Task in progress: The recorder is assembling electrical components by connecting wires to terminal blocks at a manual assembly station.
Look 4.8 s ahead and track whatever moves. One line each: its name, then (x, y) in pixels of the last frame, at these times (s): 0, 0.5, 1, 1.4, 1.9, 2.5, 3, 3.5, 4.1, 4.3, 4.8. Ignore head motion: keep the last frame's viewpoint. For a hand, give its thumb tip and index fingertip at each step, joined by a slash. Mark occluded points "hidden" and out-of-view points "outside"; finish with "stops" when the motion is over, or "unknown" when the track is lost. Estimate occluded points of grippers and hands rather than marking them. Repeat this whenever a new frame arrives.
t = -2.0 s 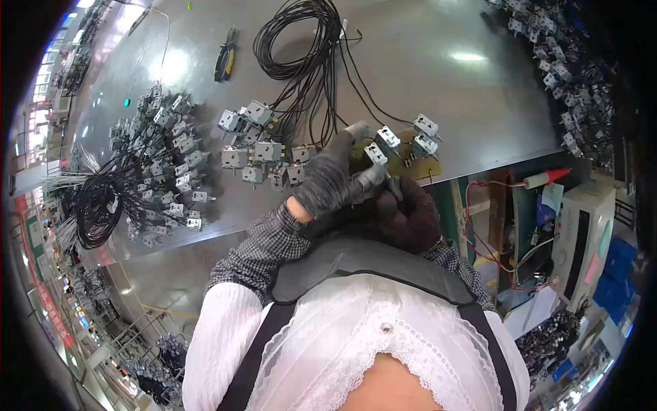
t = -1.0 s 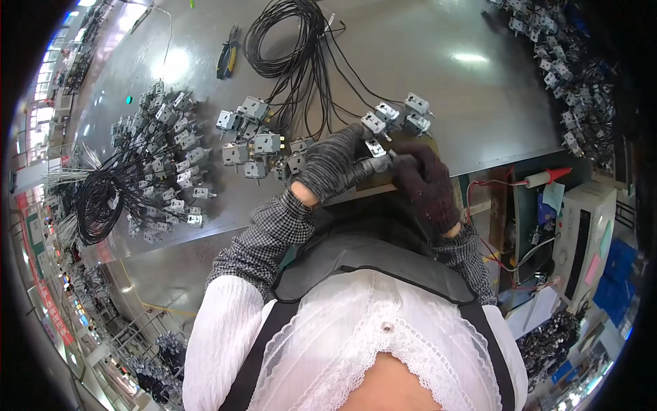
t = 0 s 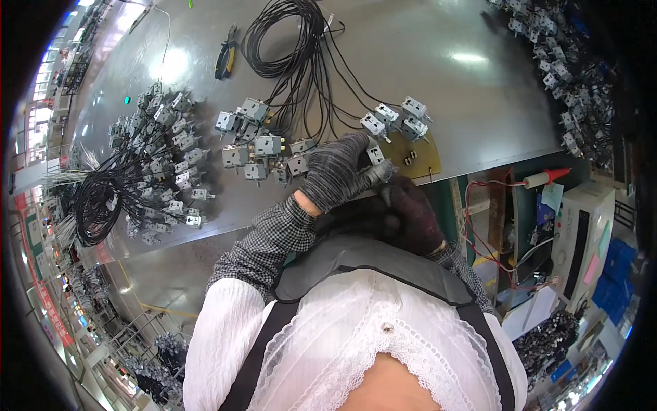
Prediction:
metal thermostat with black lead: (375, 154) (377, 154) (384, 153) (406, 123) (420, 109) (416, 129) stops
metal thermostat with black lead: hidden hidden (313, 167) (369, 146) (365, 151) (366, 155) (372, 157) (375, 153) (369, 156) (377, 147) (393, 144)
metal thermostat with black lead: (254, 110) (254, 110) (254, 110) (254, 110) (254, 110) (254, 110) (254, 110) (254, 110) (273, 102) (348, 113) (366, 151)
left hand: (387, 170)/(369, 146) (386, 165)/(371, 138) (306, 173)/(320, 140) (366, 144)/(372, 129) (373, 149)/(370, 132) (381, 166)/(364, 146) (389, 174)/(370, 145) (394, 165)/(376, 139) (308, 118)/(300, 86) (361, 126)/(363, 97) (377, 160)/(368, 142)
right hand: (395, 193)/(381, 190) (390, 187)/(401, 169) (395, 186)/(373, 190) (415, 150)/(406, 140) (426, 132)/(419, 121) (379, 198)/(383, 181) (384, 193)/(388, 179) (406, 187)/(393, 188) (384, 178)/(364, 179) (396, 171)/(372, 167) (400, 172)/(401, 162)

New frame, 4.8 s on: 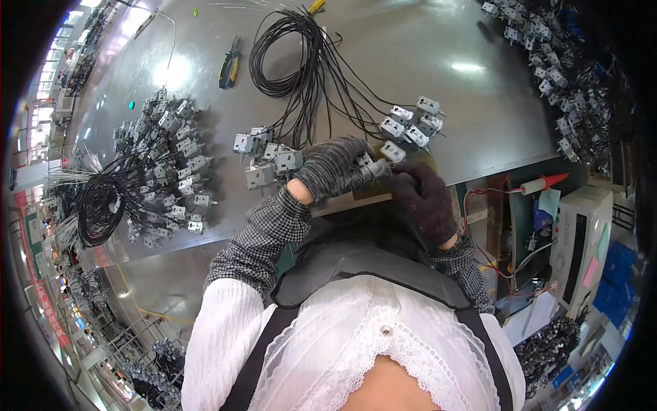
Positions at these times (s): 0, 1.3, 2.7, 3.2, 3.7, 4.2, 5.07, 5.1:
metal thermostat with black lead: (364, 160) (376, 164) (408, 145) (426, 127) (409, 151) stops
metal thermostat with black lead: (288, 160) (288, 160) (368, 114) (356, 161) (361, 168) (365, 162) stops
left hand: (376, 169)/(367, 152) (394, 177)/(375, 142) (379, 132)/(354, 91) (364, 185)/(361, 142) (366, 178)/(367, 153) (370, 171)/(371, 149) (378, 176)/(368, 153) (378, 176)/(367, 153)
right hand: (398, 181)/(399, 171) (378, 207)/(387, 192) (398, 169)/(387, 160) (430, 151)/(409, 141) (396, 187)/(393, 180) (373, 202)/(379, 185) (384, 196)/(388, 188) (384, 194)/(392, 184)

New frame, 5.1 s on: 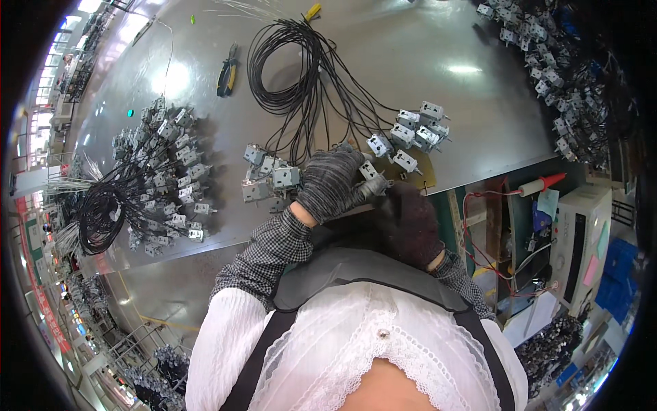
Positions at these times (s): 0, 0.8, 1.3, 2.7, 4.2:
metal thermostat with black lead: (368, 171) (384, 157) (386, 153) (425, 127) (425, 127)
metal thermostat with black lead: hidden (349, 150) (351, 128) (359, 166) (366, 170)
left hand: (376, 182)/(366, 159) (352, 170)/(353, 137) (351, 141)/(352, 116) (367, 174)/(362, 159) (384, 183)/(361, 163)
right hand: (382, 200)/(390, 189) (398, 187)/(386, 180) (402, 177)/(388, 170) (400, 176)/(394, 168) (389, 199)/(395, 186)

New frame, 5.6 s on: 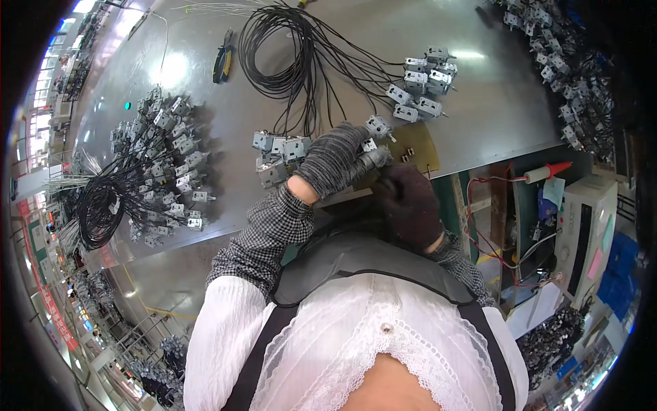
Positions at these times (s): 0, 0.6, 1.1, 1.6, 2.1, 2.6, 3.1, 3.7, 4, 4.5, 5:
metal thermostat with black lead: (369, 146) (370, 156) (370, 154) (377, 152) (384, 143) (430, 110) stops
metal thermostat with black lead: (296, 149) (296, 149) (296, 149) (316, 151) (358, 121) (341, 147) (362, 155) (366, 161) (369, 160) (368, 155) (384, 140)
left hand: (383, 157)/(370, 138) (386, 172)/(367, 145) (386, 168)/(368, 142) (330, 162)/(327, 111) (366, 130)/(356, 101) (340, 150)/(350, 134) (370, 162)/(365, 141) (384, 173)/(370, 150) (386, 170)/(368, 147) (384, 166)/(365, 143) (394, 159)/(384, 121)
right hand: (382, 186)/(386, 174) (378, 204)/(380, 194) (384, 190)/(387, 180) (403, 181)/(378, 184) (384, 180)/(377, 174) (435, 135)/(424, 122) (401, 176)/(397, 168) (383, 193)/(386, 184) (379, 201)/(390, 182) (380, 200)/(376, 187) (383, 205)/(384, 186)

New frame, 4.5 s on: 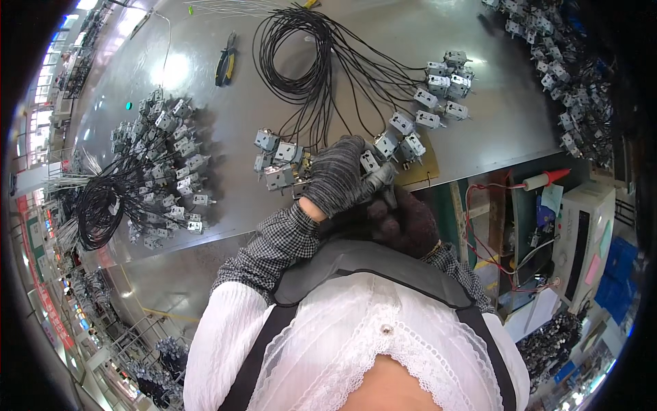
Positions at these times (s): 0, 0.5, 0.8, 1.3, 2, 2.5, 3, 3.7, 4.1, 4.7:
metal thermostat with black lead: (370, 161) (385, 147) (371, 133) (360, 158) (368, 162) (370, 159) (367, 159) (398, 122) stops
metal thermostat with black lead: hidden hidden hidden hidden hidden hidden hidden (365, 153) (369, 154) (373, 164)
left hand: (385, 173)/(367, 149) (395, 166)/(386, 128) (372, 146)/(370, 118) (368, 162)/(362, 147) (388, 175)/(368, 154) (389, 171)/(364, 157) (378, 164)/(364, 151) (376, 163)/(366, 142) (385, 165)/(365, 150) (389, 176)/(368, 151)
right hand: (381, 206)/(377, 194) (384, 211)/(385, 192) (364, 216)/(365, 195) (404, 159)/(398, 151) (383, 200)/(388, 190) (380, 211)/(382, 192) (394, 197)/(372, 200) (412, 146)/(396, 139) (387, 189)/(390, 175) (380, 214)/(383, 197)

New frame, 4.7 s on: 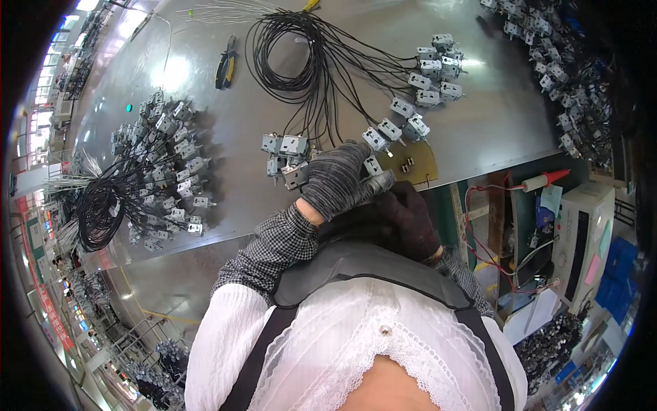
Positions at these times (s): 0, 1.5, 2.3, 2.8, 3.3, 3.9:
metal thermostat with black lead: (372, 165) (414, 135) (397, 150) stops
metal thermostat with black lead: (296, 177) (368, 154) (365, 161) (371, 164) (376, 155) (374, 157)
metal thermostat with black lead: (294, 145) (294, 145) (294, 145) (294, 145) (294, 145) (326, 137)
left hand: (388, 178)/(366, 153) (374, 172)/(372, 138) (377, 172)/(364, 153) (386, 179)/(369, 153) (389, 172)/(374, 143) (343, 145)/(343, 122)
right hand: (379, 215)/(381, 198) (415, 168)/(407, 154) (375, 212)/(375, 191) (383, 201)/(389, 187) (406, 194)/(390, 188) (375, 193)/(369, 181)

